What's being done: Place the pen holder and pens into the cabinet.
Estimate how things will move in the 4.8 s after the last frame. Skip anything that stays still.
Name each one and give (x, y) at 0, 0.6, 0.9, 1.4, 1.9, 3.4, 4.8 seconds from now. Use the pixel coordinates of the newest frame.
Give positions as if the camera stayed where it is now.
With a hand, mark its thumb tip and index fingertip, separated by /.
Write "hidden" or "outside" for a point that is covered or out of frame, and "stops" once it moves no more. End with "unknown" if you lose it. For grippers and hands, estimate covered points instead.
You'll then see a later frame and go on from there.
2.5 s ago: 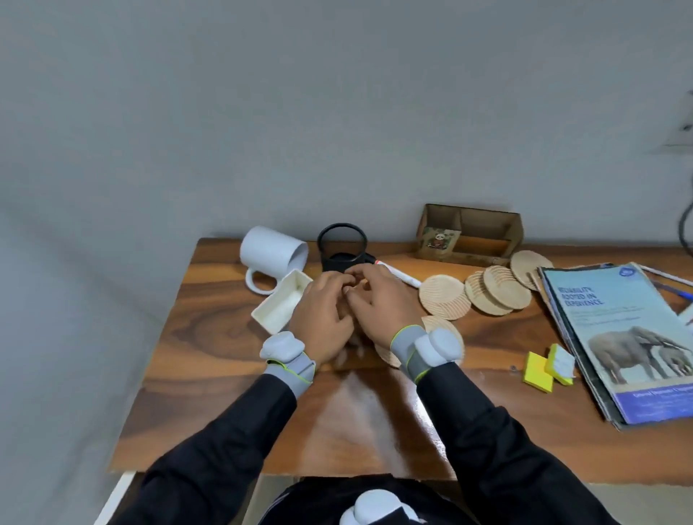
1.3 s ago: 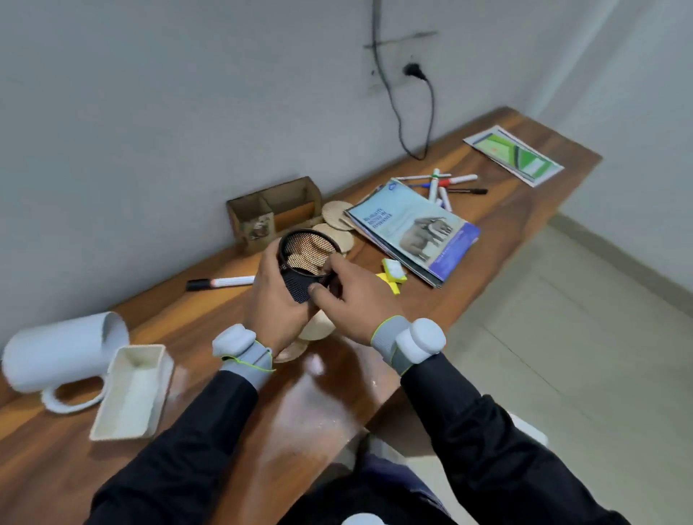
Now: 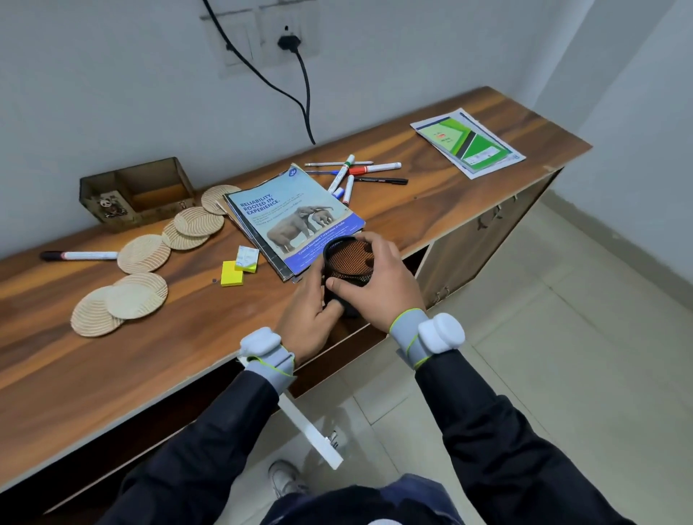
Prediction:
black mesh pen holder: (349, 271) (444, 237) (432, 225) (379, 184) (351, 165) (418, 128) (401, 160)
stack of magazines: (292, 220) (292, 220) (292, 220) (292, 220) (291, 219) (386, 136) (461, 138)
left hand: (341, 301)/(335, 252) (417, 266)/(398, 236) (367, 258)/(336, 247) (345, 205)/(329, 191) (305, 223)/(272, 235) (411, 125)/(411, 114) (384, 140)/(380, 144)
right hand: (330, 280)/(355, 237) (434, 247)/(434, 207) (423, 230)/(420, 195) (368, 193)/(371, 163) (347, 178)/(336, 150) (408, 139)/(408, 112) (400, 165)/(401, 149)

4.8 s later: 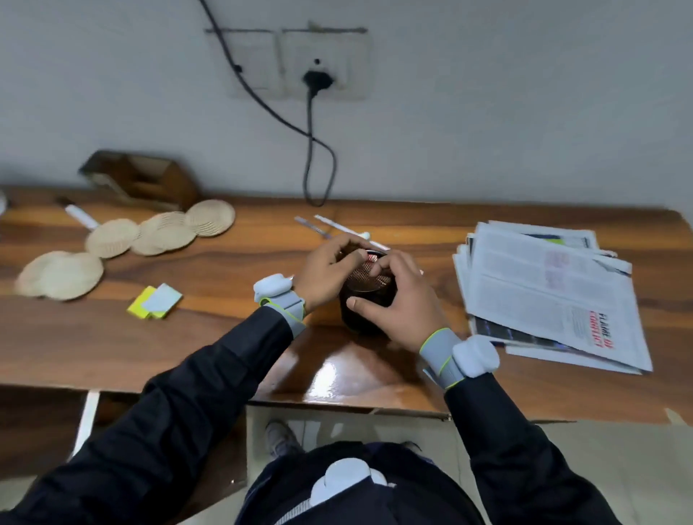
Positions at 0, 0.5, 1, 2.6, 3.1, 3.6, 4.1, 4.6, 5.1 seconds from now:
black mesh pen holder: (367, 292) (235, 310) (245, 305) hidden (263, 289) stops
blue pen: (312, 227) (312, 227) (312, 227) (249, 281) (260, 295) stops
white pencil: (349, 231) (349, 231) (349, 231) (349, 231) (340, 227) (320, 230) (252, 224) (247, 261) (247, 261)
black pen: (379, 284) (379, 284) (379, 284) (379, 284) (379, 284) (379, 284) (379, 284) (372, 278) (366, 273)
left hand: (363, 253)/(369, 250) (218, 286)/(229, 274) (226, 290)/(241, 281) unknown
right hand: (352, 302)/(375, 279) (225, 335)/(233, 276) (272, 303)/(283, 276) (246, 257)/(245, 240) (362, 240)/(360, 231) (349, 233)/(344, 231) (253, 252)/(245, 228) (311, 253)/(305, 240) (368, 283)/(362, 266)

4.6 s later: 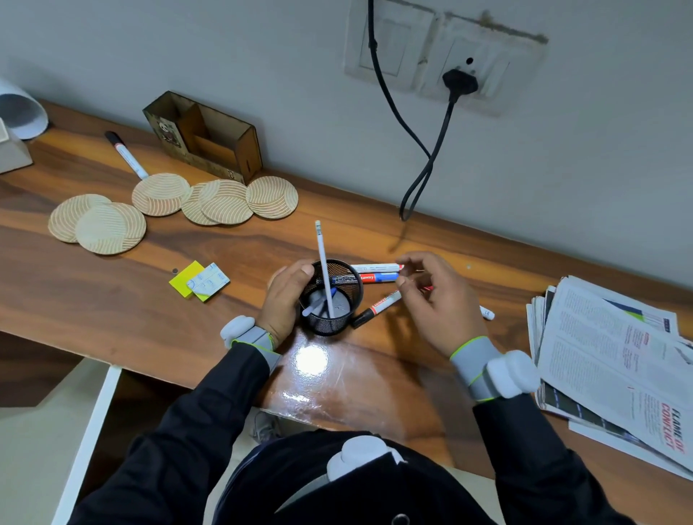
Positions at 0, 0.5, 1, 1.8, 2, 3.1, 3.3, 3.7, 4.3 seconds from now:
black mesh pen holder: (329, 298) (330, 297) (330, 298) (330, 301) (331, 300) outside outside outside outside
black pen: (441, 310) (437, 306) (411, 273) (323, 293) stops
left hand: (316, 270)/(322, 272) (309, 264)/(327, 266) (311, 267)/(326, 272) (305, 263)/(322, 274) (306, 256)/(331, 273) outside/(75, 516) outside outside outside
right hand: (401, 279)/(398, 262) (437, 316)/(433, 295) (418, 255)/(418, 242) (344, 311)/(351, 265) (315, 334)/(347, 263) outside/(82, 489) outside outside outside

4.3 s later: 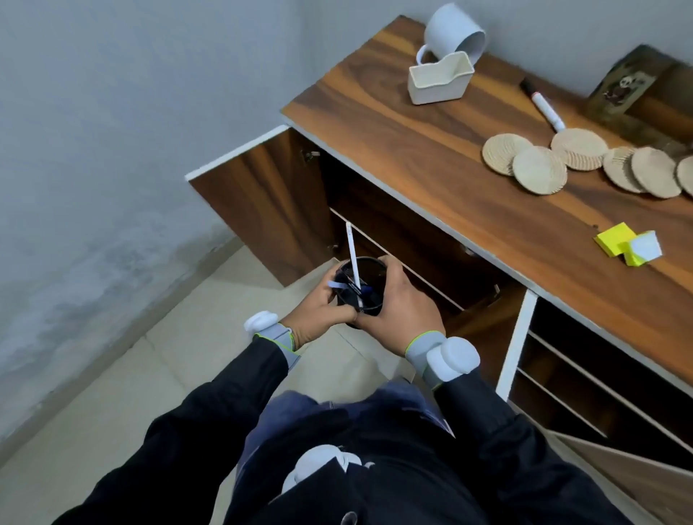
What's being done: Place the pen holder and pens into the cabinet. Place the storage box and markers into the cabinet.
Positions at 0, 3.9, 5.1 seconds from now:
left hand: (350, 313)/(360, 268) (486, 294)/(498, 299) (650, 298)/(686, 316)
right hand: (345, 312)/(378, 259) (488, 296)/(491, 301) (680, 309)/(688, 312)

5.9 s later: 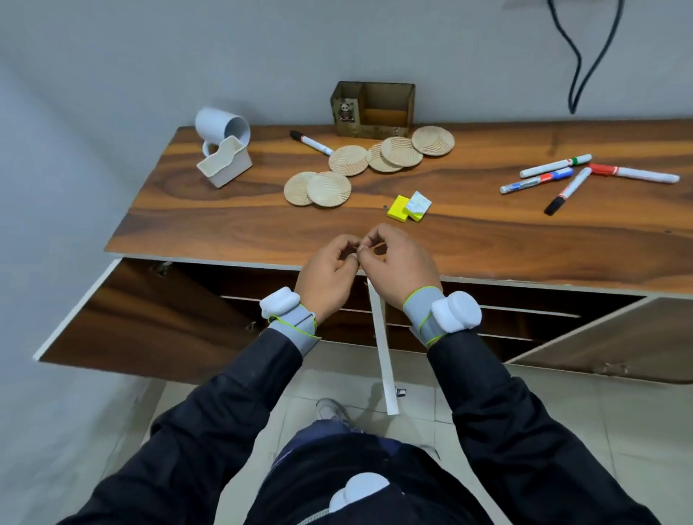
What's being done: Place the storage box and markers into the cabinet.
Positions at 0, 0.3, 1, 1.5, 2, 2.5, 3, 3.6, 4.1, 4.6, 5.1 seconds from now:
wooden storage box: (372, 109) (372, 109) (372, 109) (372, 105) (353, 105) (284, 154) (244, 180) (254, 174) (257, 169) (269, 148) (273, 163)
white marker with black cap: (312, 143) (312, 143) (312, 143) (312, 143) (312, 143) (312, 143) (312, 143) (308, 142) (281, 97) (245, 150) (274, 141)
left hand: (357, 255)/(371, 248) (329, 248)/(342, 240) (304, 150)/(311, 135) (338, 112)/(347, 91) (322, 110)/(324, 106) (252, 163)/(249, 158) (223, 191)/(217, 184) (238, 182)/(227, 157) (244, 175)/(232, 154) (241, 162)/(236, 152) (252, 151)/(239, 152)
right hand: (363, 250)/(366, 250) (337, 239)/(339, 240) (308, 150)/(316, 143) (338, 130)/(351, 119) (343, 129)/(351, 119) (298, 142)/(308, 123) (263, 160)/(258, 149) (299, 147)/(308, 140) (269, 103)/(275, 101) (233, 156)/(232, 148) (264, 142)/(265, 133)

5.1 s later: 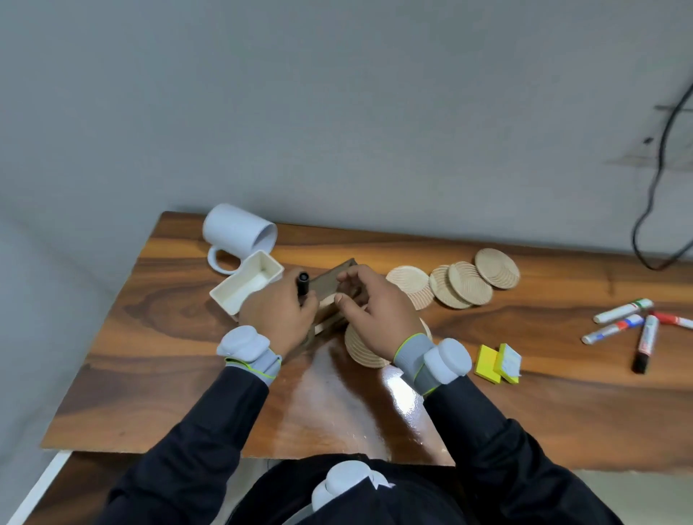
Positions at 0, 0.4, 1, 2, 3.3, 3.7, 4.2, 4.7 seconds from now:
wooden storage box: (327, 298) (367, 303) (366, 298) (401, 404) outside outside (657, 381) (644, 367)
left hand: (310, 290)/(296, 297) (349, 290)/(337, 294) (362, 322)/(332, 291) (382, 446)/(382, 369) outside outside/(670, 438) (690, 394)/(627, 363) (652, 353)/(624, 364)
right hand: (344, 296)/(343, 281) (438, 326)/(439, 316) (391, 285)/(396, 263) (475, 423)/(486, 387) outside outside (674, 361)/(655, 339) (639, 334)/(618, 329)

